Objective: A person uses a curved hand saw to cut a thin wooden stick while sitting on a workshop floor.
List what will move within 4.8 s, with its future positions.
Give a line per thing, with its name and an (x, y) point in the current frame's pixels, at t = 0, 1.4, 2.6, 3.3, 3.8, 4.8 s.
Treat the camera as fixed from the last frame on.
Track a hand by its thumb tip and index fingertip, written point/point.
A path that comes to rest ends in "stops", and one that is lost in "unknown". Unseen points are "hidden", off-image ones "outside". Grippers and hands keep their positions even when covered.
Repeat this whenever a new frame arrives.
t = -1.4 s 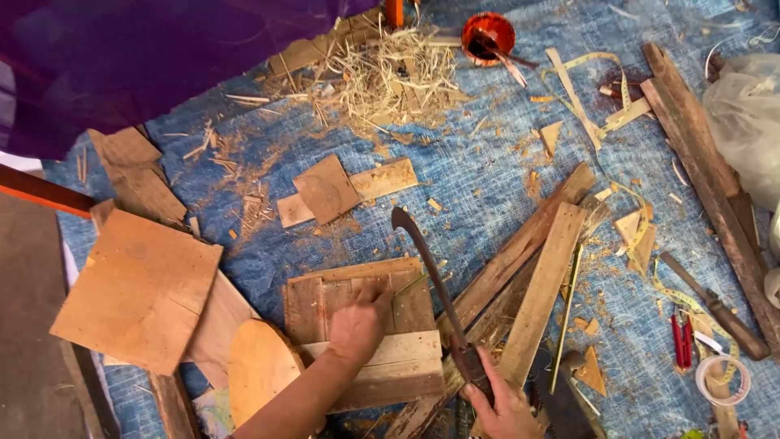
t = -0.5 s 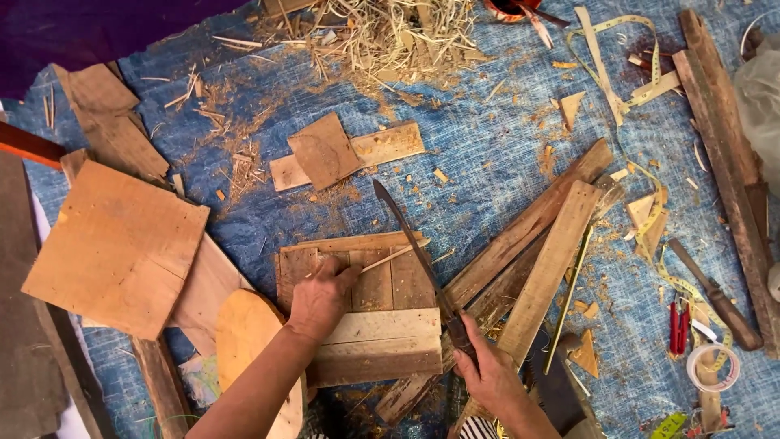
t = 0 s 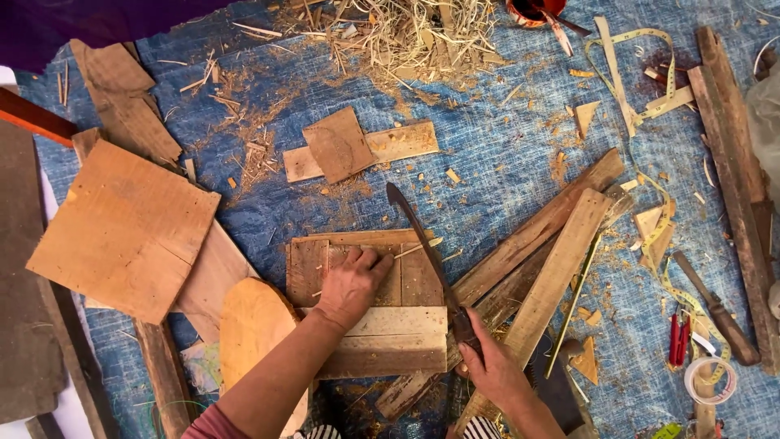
curved hooked blade with dark handle: (435, 265) (432, 266) (433, 266) (431, 245) (435, 260) (434, 271)

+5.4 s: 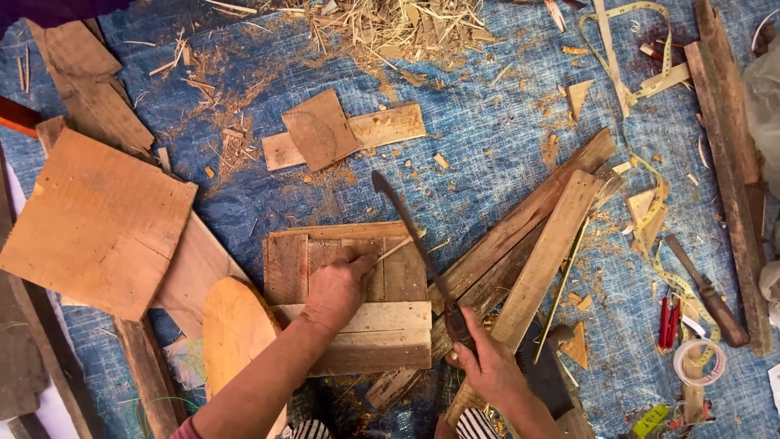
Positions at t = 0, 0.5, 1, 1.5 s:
curved hooked blade with dark handle: (424, 256) (447, 231) (423, 254) (422, 259)
right hand: (457, 345)/(463, 305) (474, 372)/(498, 329) (453, 345)/(453, 301) (448, 339)/(452, 297)

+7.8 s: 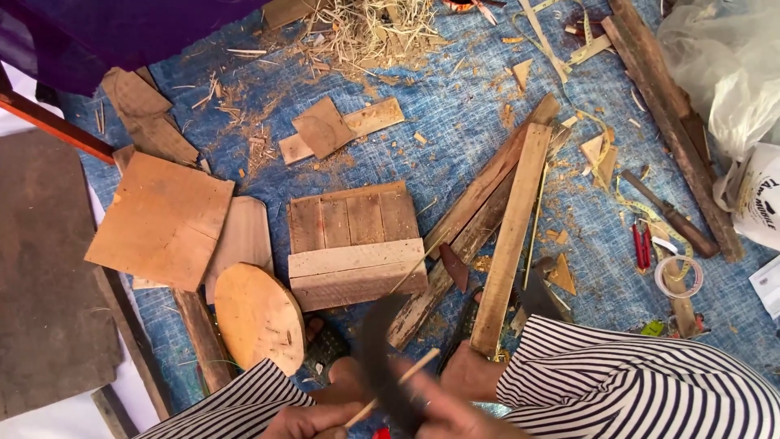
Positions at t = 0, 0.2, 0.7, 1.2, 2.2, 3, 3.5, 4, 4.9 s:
curved hooked blade with dark handle: (379, 372) (408, 362) (414, 369) (372, 390) hidden (391, 389) (370, 403) (399, 383) (394, 396)
thin bamboo stick: (389, 391) (394, 385) (398, 394) (407, 386) (406, 385) (412, 390) (410, 398) (407, 393) (412, 388)
left hand: (347, 429)/(372, 411) (348, 426)/(376, 405) (355, 433)/(387, 408) (369, 424)/(371, 428) (369, 428)/(374, 427) (363, 434)/(385, 421) (359, 437)/outside (356, 437)/(374, 421) (366, 430)/(382, 434)
right hand: (423, 433)/(393, 363) (440, 416)/(422, 347) (435, 415)/(414, 353) (409, 432)/(398, 374) unknown

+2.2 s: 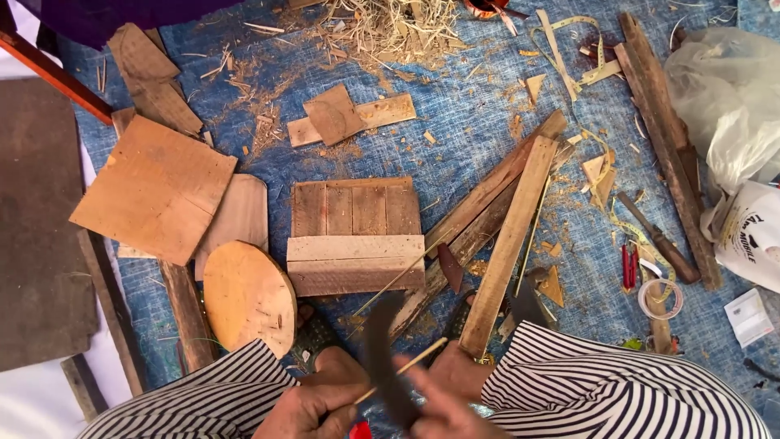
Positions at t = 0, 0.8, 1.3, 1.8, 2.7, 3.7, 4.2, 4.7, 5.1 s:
curved hooked blade with dark handle: hidden (378, 379) (354, 395) (385, 374) (378, 389) (387, 386) (429, 361) (408, 376) (440, 358)
thin bamboo stick: (396, 374) (399, 381) (396, 389) (394, 384) (399, 379) (393, 384) (381, 394) stops
left hand: (358, 415)/(363, 415) (349, 423)/(371, 410) (344, 427)/outside (342, 426)/(360, 411) (352, 419)/(367, 423) (349, 425)/(372, 421) (339, 427)/(363, 413) (336, 428)/(362, 419) (333, 431)/(361, 419)

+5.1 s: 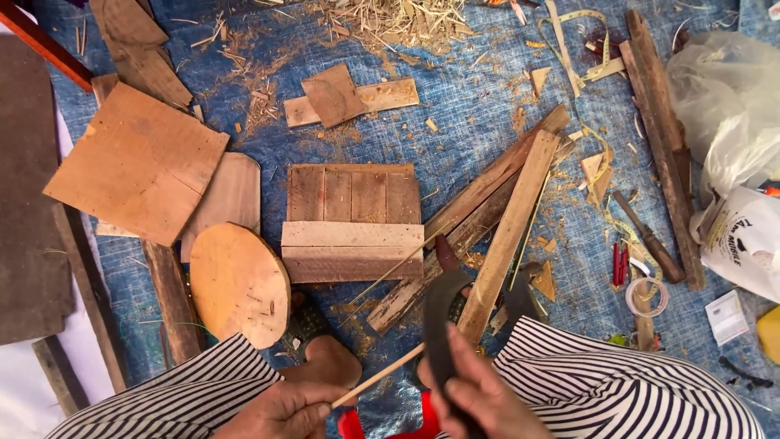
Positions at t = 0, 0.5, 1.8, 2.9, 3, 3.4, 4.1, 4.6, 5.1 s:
curved hooked blade with dark handle: (439, 348) (463, 338) (365, 379) (382, 372) (379, 377) (398, 367) (404, 369) (389, 374) (369, 384)
left hand: (326, 416)/(354, 405) (323, 413)/(352, 397) (340, 411)/(371, 403) (340, 417)/(372, 392) (343, 417)/(372, 398) (341, 422)/(374, 398) (331, 414)/(364, 399) (340, 417)/(371, 399) (343, 410)/(371, 403)
right hand: (446, 389)/(432, 333) (460, 375)/(451, 318) (399, 422)/(382, 366) (410, 430)/(415, 343) (411, 412)/(401, 354) (421, 398)/(394, 366) (430, 397)/(414, 350) (420, 399)/(410, 375) (407, 409)/(384, 367)

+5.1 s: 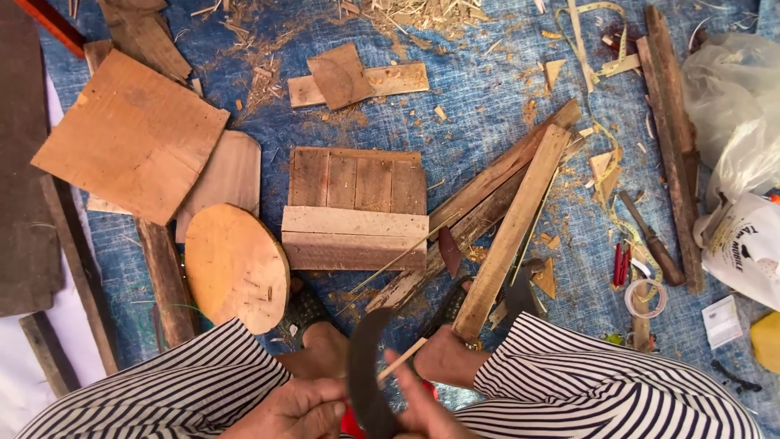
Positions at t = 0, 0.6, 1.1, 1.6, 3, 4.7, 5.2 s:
curved hooked blade with dark handle: (364, 380) (358, 381) (347, 385) (386, 367) (391, 361) hidden (384, 374)
thin bamboo stick: (383, 373) (378, 378) (377, 384) (370, 385) (375, 388) (362, 391) (367, 392)
right hand: (403, 406)/(380, 364) (398, 405)/(378, 371) (385, 406)/(375, 366) (415, 418)/(401, 351) (416, 420)/(393, 360) unknown

